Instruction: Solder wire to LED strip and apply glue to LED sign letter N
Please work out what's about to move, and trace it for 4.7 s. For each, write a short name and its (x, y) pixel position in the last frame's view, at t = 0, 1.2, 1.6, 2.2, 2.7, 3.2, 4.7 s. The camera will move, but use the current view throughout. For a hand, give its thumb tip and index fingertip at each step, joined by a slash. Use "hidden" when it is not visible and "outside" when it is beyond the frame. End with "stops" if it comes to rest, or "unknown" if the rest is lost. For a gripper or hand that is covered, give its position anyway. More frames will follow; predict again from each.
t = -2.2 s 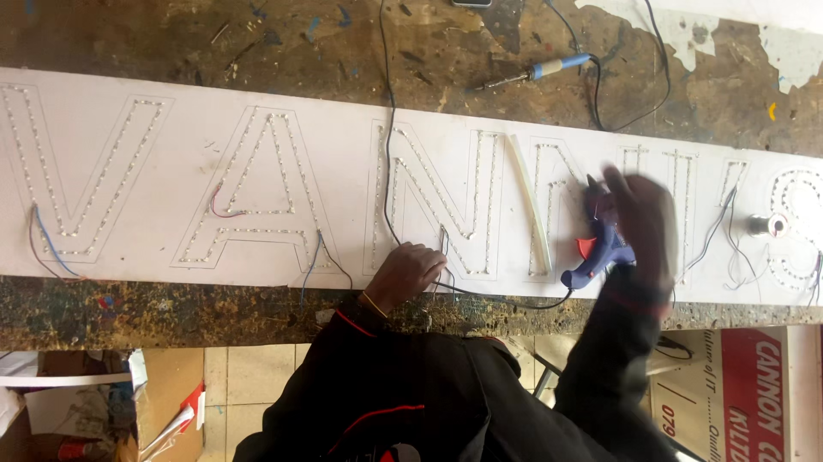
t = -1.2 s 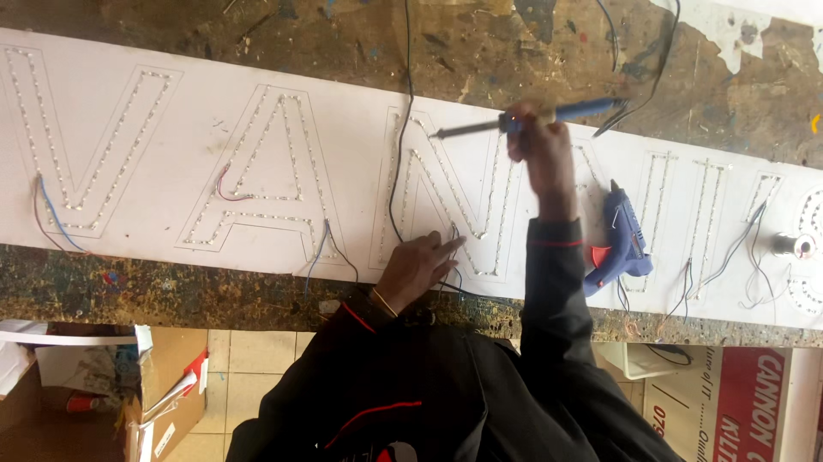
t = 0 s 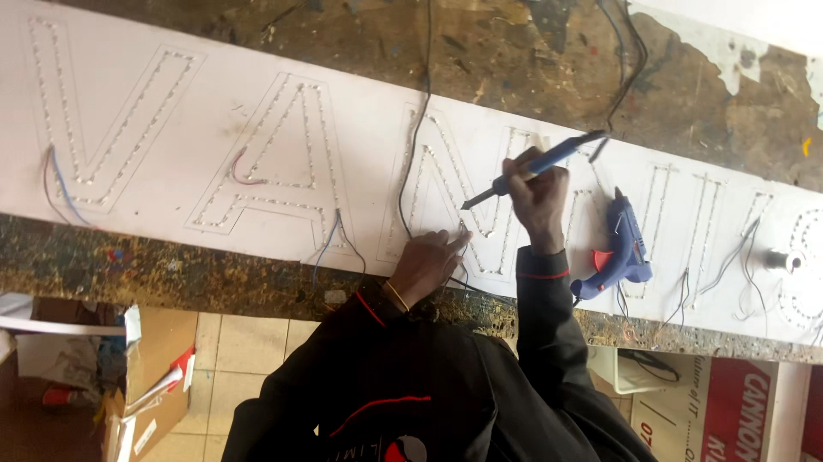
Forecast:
blue soldering iron: (525, 171) (504, 182) (505, 184) (502, 188) (507, 186) (506, 190) (510, 192)
right hand: (505, 160)/(499, 171) (473, 187)/(484, 196) (475, 183)/(481, 197) (477, 183)/(484, 199) (473, 180)/(480, 194) (481, 186)/(486, 200) (486, 187)/(489, 202)

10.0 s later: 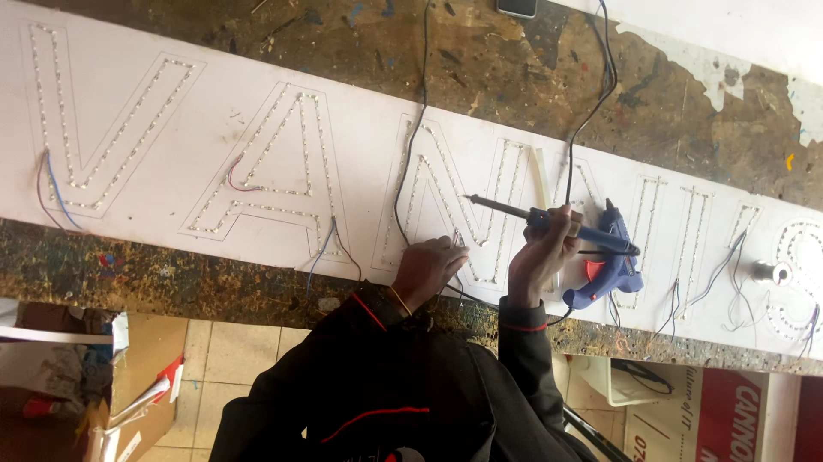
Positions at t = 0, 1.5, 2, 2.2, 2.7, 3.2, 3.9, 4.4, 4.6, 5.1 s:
blue soldering iron: (547, 222) (535, 231) (547, 211) (533, 189) (516, 175) (504, 180) stops
thin red and blue wire lead: (458, 259) (448, 258) (450, 261) (451, 250) (453, 241) stops
left hand: (465, 256)/(468, 249) (441, 248)/(439, 249) (452, 252)/(448, 253) (456, 250)/(451, 254) (464, 248)/(459, 253) stops
right hand: (566, 210)/(553, 220) (540, 219)/(534, 223) (525, 198)/(525, 208) (516, 176)/(515, 187) (508, 158)/(506, 173) (488, 174)/(487, 191) stops

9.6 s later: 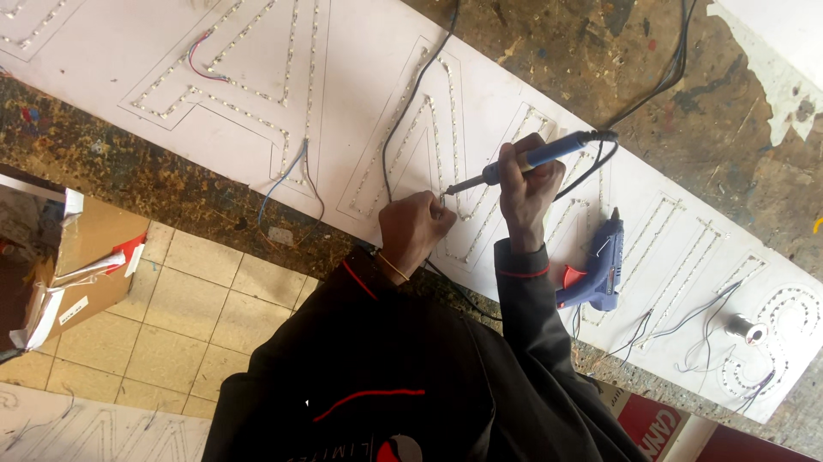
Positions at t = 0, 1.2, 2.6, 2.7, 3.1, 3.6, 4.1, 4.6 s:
blue soldering iron: (513, 164) (490, 140) (382, 123) (382, 122) (381, 121) (381, 122) (383, 122) (391, 128)
thin red and blue wire lead: (441, 201) hidden (429, 234) stops
left hand: (443, 209)/(436, 215) (493, 169)/(486, 161) (380, 132)/(393, 120) (382, 132)/(395, 120) (381, 129)/(394, 117) (378, 128)/(392, 117) (381, 130)/(396, 121) (387, 132)/(401, 124)
right hand: (502, 146)/(495, 164) (540, 182)/(537, 171) (452, 210)/(454, 205) (449, 211)/(453, 208) (453, 209)/(452, 208) stops

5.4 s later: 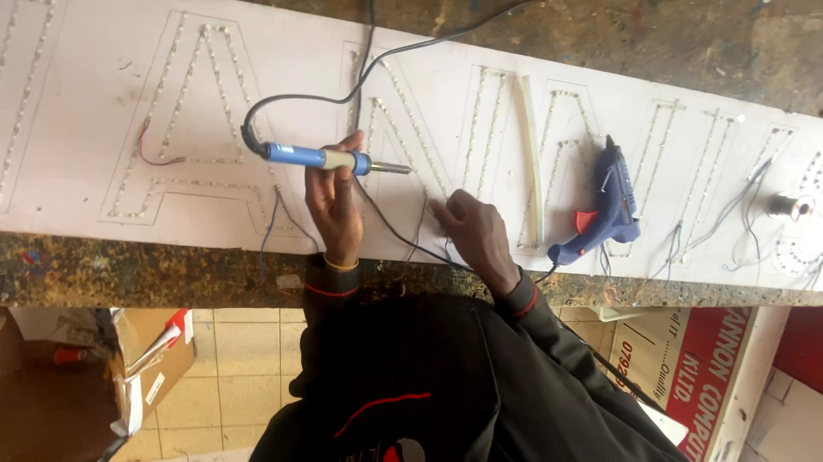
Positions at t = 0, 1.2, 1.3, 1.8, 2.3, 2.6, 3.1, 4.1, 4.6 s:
blue soldering iron: (334, 159) (722, 154) (758, 141) outside outside outside outside (659, 104) (593, 114)
solder wire spool: (787, 205) (787, 205) (787, 205) (787, 205) (787, 205) outside (751, 148) (410, 96) (384, 93)
thin red and blue wire lead: (433, 221) (472, 202) stops
left hand: (345, 169)/(346, 148) (637, 282)/(646, 270) (715, 287)/(723, 273) outside (721, 267)/(729, 254) (772, 223)/(805, 209) (771, 215)/(802, 211) (399, 117)/(413, 90) (449, 118)/(443, 113)
right hand: (432, 204)/(451, 222) (746, 137)/(717, 143) (782, 124)/(750, 129) outside outside outside outside (688, 84)/(665, 100) (606, 92)/(595, 108)

